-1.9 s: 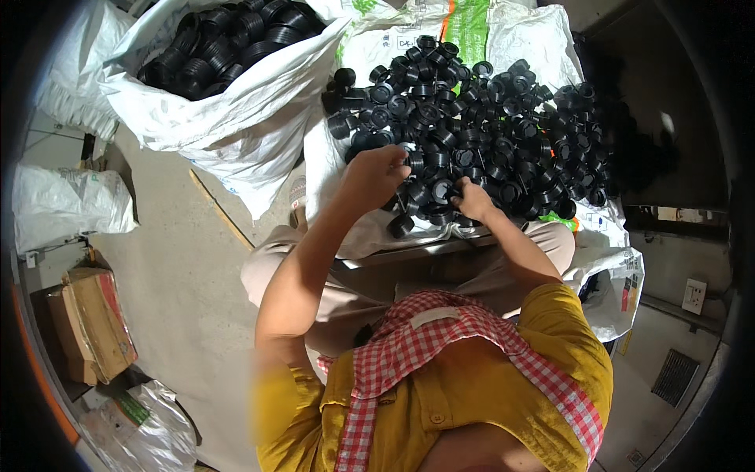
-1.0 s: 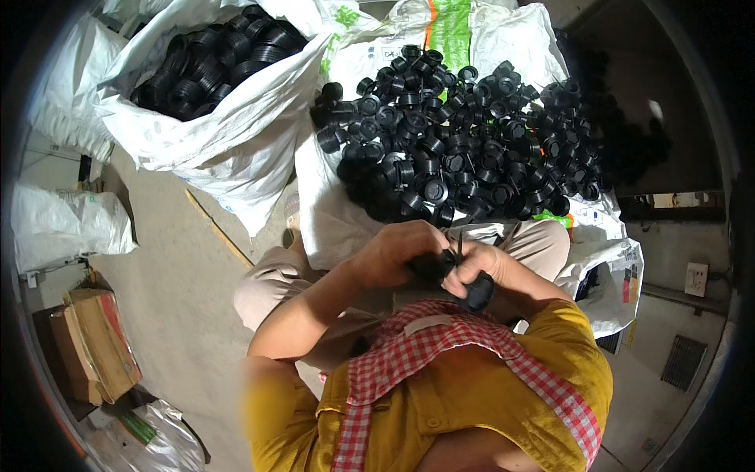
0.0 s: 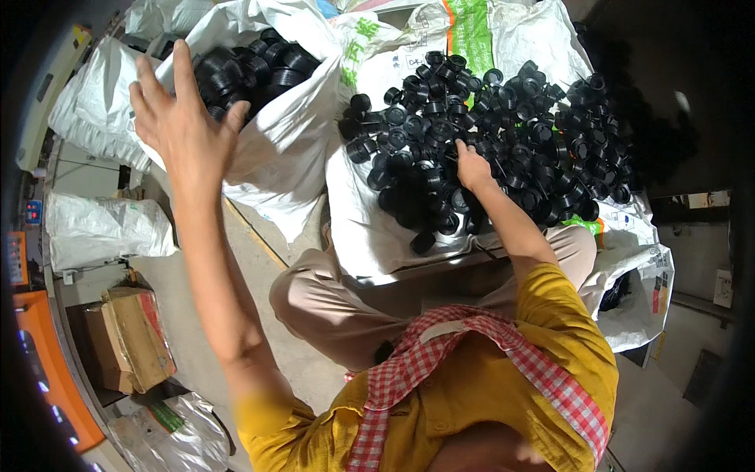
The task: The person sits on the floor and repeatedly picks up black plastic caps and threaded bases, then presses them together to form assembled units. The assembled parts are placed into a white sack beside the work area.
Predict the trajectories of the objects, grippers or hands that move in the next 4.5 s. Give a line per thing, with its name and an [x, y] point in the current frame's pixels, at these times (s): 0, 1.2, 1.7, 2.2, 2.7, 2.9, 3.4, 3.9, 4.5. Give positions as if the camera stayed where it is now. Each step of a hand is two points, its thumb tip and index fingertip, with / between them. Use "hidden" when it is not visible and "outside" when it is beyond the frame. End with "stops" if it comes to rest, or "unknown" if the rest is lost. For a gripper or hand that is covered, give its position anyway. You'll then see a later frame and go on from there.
black threaded base: hidden [426, 232] [444, 257] [417, 244] [431, 225] [400, 198] [219, 75] stops
small black cap: hidden [461, 246] [474, 283] [501, 301] [442, 236] [408, 224] hidden hidden hidden
black threaded base: hidden hidden hidden hidden hidden hidden hidden [431, 191] [432, 243]
small black cap: hidden hidden hidden hidden hidden hidden [462, 180] [470, 178] [459, 249]
bunch of black plastic sprues: hidden [478, 229] [467, 249] [484, 259] [470, 204] [478, 170] [471, 182] [503, 195] [466, 247]
left hand: [235, 96]/[191, 43] [434, 253]/[446, 219] [443, 258]/[449, 246] [415, 253]/[409, 246] [435, 243]/[446, 210] [398, 218]/[410, 186] [411, 204]/[401, 175] [430, 189]/[430, 176] [429, 250]/[442, 227]
right hand: [461, 159]/[459, 138] [458, 240]/[452, 227] [460, 269]/[463, 258] [487, 283]/[484, 279] [448, 189]/[454, 193] [464, 164]/[465, 161] [451, 182]/[461, 181] [474, 197]/[480, 178] [456, 251]/[458, 241]

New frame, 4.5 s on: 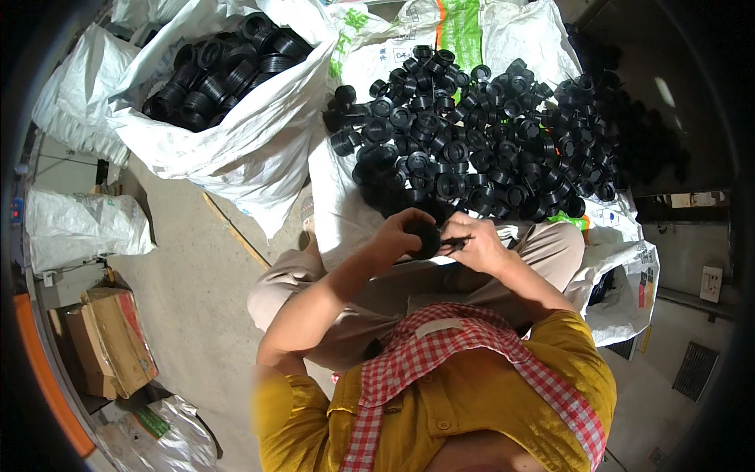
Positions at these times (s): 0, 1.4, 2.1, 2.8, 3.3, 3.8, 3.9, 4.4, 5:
black threaded base: [421, 238] [193, 43] hidden hidden hidden hidden hidden hidden hidden
black threaded base: hidden hidden [391, 232] [263, 128] hidden hidden hidden hidden hidden
black threaded base: hidden hidden hidden hidden [438, 184] [406, 223] [408, 235] [321, 185] [387, 207]
small black cap: hidden hidden hidden hidden hidden [440, 229] [441, 241] [493, 307] hidden
bunch of black plastic sprues: [457, 242] hidden [484, 267] [457, 190] [455, 205] [452, 229] [451, 240] [478, 267] [469, 183]
left hand: [418, 246]/[431, 221] [370, 178]/[341, 126] [397, 228]/[406, 215] [277, 134]/[230, 83] [409, 209]/[396, 167] [406, 221]/[416, 205] [410, 236]/[420, 221] [354, 208]/[362, 189] [387, 222]/[402, 188]
right hand: [446, 246]/[448, 236] [443, 187]/[441, 178] [491, 290]/[480, 287] [454, 192]/[460, 185] [441, 180]/[453, 176] [433, 235]/[431, 216] [437, 243]/[438, 230] [484, 286]/[471, 287] [452, 188]/[453, 185]

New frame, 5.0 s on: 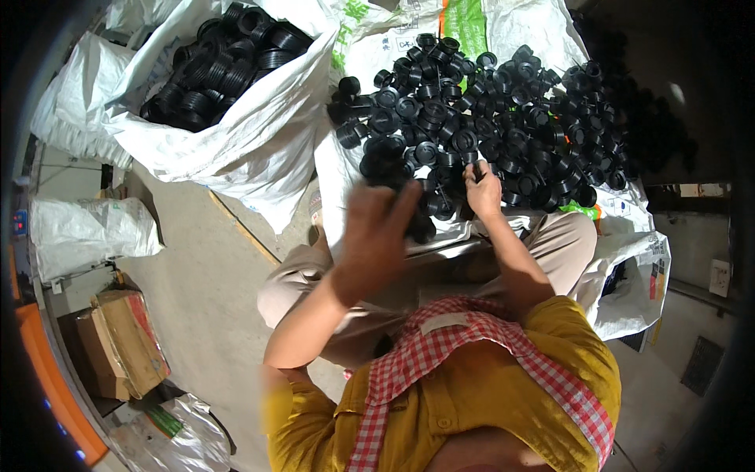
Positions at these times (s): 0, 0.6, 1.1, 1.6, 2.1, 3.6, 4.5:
black threaded base: hidden [429, 201] [402, 185] [427, 234] [429, 220] [405, 210] [144, 79]
small black cap: hidden hidden [442, 214] [468, 219] [458, 235] [441, 225] hidden
bunch of black plastic sprues: [478, 172] [472, 189] [464, 207] [467, 217] [461, 240] [496, 238] hidden
left hand: [395, 216]/[410, 181] [420, 228]/[415, 177] [411, 190]/[408, 175] [424, 251]/[437, 229] [428, 233]/[430, 199] [443, 249]/[452, 211] [163, 99]/[130, 62]
right hand: [461, 178]/[462, 175] [426, 221]/[417, 196] [446, 216]/[442, 189] [457, 241]/[456, 223] [454, 239]/[453, 224] [451, 223]/[471, 219] [450, 172]/[454, 151]

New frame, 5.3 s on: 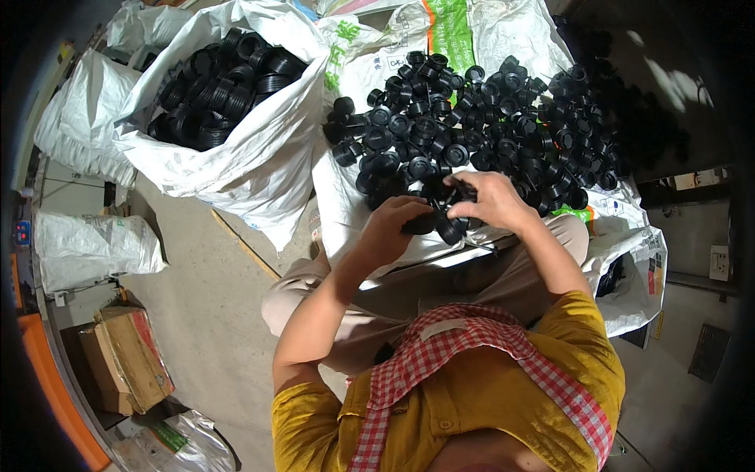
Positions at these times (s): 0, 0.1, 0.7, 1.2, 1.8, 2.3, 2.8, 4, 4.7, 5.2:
black threaded base: [419, 221] [426, 222] [421, 239] [454, 264] [439, 250] [486, 266] [166, 112] hidden hidden hidden
small black cap: [452, 228] [465, 234] [474, 270] [481, 301] hidden hidden hidden hidden hidden hidden
black threaded base: hidden hidden hidden hidden hidden hidden hidden [436, 186] [435, 246] [431, 236]
bunch of black plastic sprues: [461, 190] [460, 187] [458, 233] [470, 255] [488, 274] [519, 240] hidden hidden hidden hidden
left hand: [417, 226]/[428, 207] [418, 228]/[437, 216] [429, 245]/[430, 223] [437, 258]/[446, 253] [440, 266]/[457, 234] [484, 287]/[505, 268] [175, 118]/[158, 91] [421, 209]/[422, 162] [431, 253]/[432, 237] [422, 244]/[428, 238]
right hand: [454, 208]/[454, 177] [448, 212]/[443, 182] [453, 231]/[451, 223] [467, 278]/[456, 287] [454, 283]/[456, 267] [494, 223]/[498, 231] [616, 279]/[636, 268] [450, 198]/[440, 164] [454, 253]/[456, 248] [474, 287]/[480, 309]

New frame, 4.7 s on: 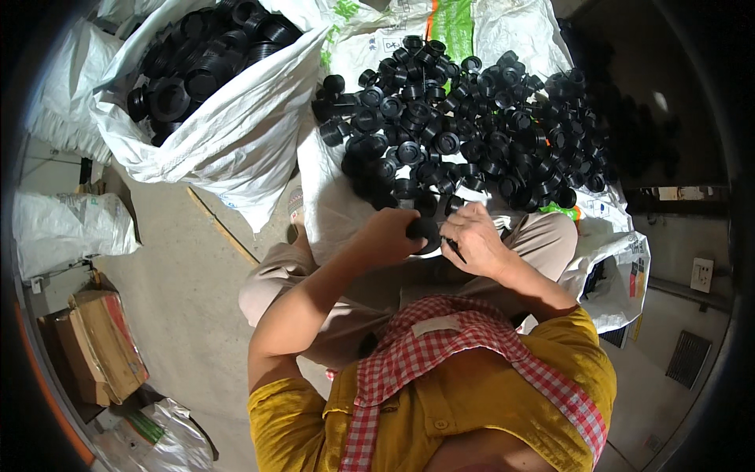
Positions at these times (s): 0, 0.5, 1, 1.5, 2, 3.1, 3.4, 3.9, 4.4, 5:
black threaded base: [423, 235] [422, 224] [419, 212] [129, 73] hidden hidden hidden hidden hidden hidden
small black cap: hidden [480, 292] [439, 213] hidden hidden hidden hidden hidden hidden hidden
black threaded base: hidden hidden hidden hidden [413, 189] [411, 223] [407, 205] [192, 82] hidden hidden
black threaded base: hidden hidden hidden hidden hidden hidden hidden hidden [403, 178] [419, 231]
small black cap: hidden hidden hidden hidden hidden hidden hidden [425, 205] [418, 215] [447, 254]
bunch of black plastic sprues: [454, 248] [463, 235] [473, 220] [469, 219] [465, 219] [456, 199] [448, 188] hidden hidden [447, 224]
left hand: [420, 243]/[421, 225] [415, 233]/[422, 227] [431, 239]/[431, 208] [175, 72]/[124, 41] [430, 199]/[418, 171] [423, 235]/[425, 203] [401, 218]/[416, 181] [212, 73]/[157, 15] [399, 186]/[402, 160] [413, 236]/[423, 222]
right hand: [444, 244]/[446, 239] [465, 280]/[470, 303] [450, 197]/[437, 191] [442, 205]/[451, 193] [439, 199]/[432, 179] [434, 195]/[426, 193] [436, 180]/[433, 171] [424, 197]/[421, 195] [429, 208]/[418, 193] [436, 237]/[441, 230]

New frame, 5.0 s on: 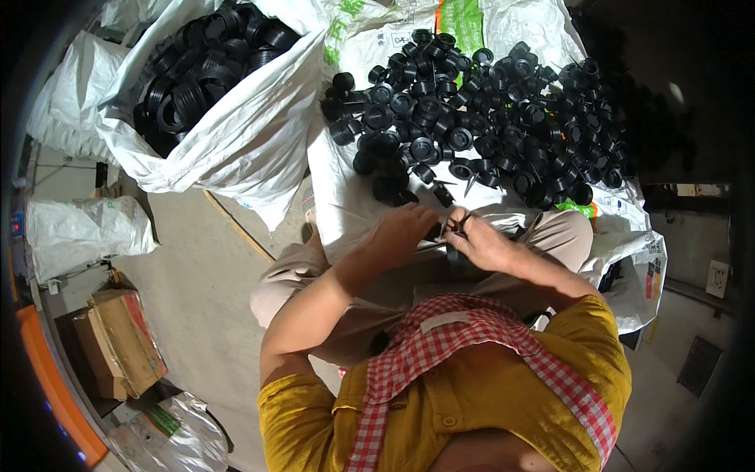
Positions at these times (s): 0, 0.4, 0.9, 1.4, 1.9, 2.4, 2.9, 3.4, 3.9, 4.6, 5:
black threaded base: [429, 230] [353, 179] [433, 208] [430, 230] hidden hidden hidden hidden hidden hidden hidden
small black cap: [458, 254] [507, 295] [444, 222] [438, 236] [125, 85] hidden hidden hidden hidden hidden hidden
black threaded base: hidden hidden hidden hidden hidden [392, 184] [427, 238] [362, 183] [389, 210] hidden hidden
small black cap: hidden hidden hidden hidden hidden [409, 202] [464, 257] [495, 267] hidden hidden hidden
bunch of black plastic sprues: [458, 223] [503, 244] [467, 166] [480, 157] [443, 186] [469, 207] [452, 225] [495, 223] [462, 174] [450, 216] [473, 193]
left hand: [424, 235]/[434, 221] [369, 182]/[361, 163] [425, 212]/[429, 173] [418, 227]/[428, 192] [162, 88]/[96, 82] [402, 192]/[402, 166] [426, 243]/[438, 206] [357, 179]/[380, 163] [390, 222]/[396, 190] [428, 196]/[426, 186] [428, 196]/[426, 177]
right hand: [447, 237]/[452, 229] [494, 266]/[491, 270] [447, 162]/[444, 160] [459, 153]/[457, 143] [432, 192]/[441, 194] [444, 207]/[436, 199] [447, 245]/[448, 232] [497, 233]/[485, 234] [449, 171]/[456, 173] [428, 217]/[436, 215] [455, 193]/[454, 179]

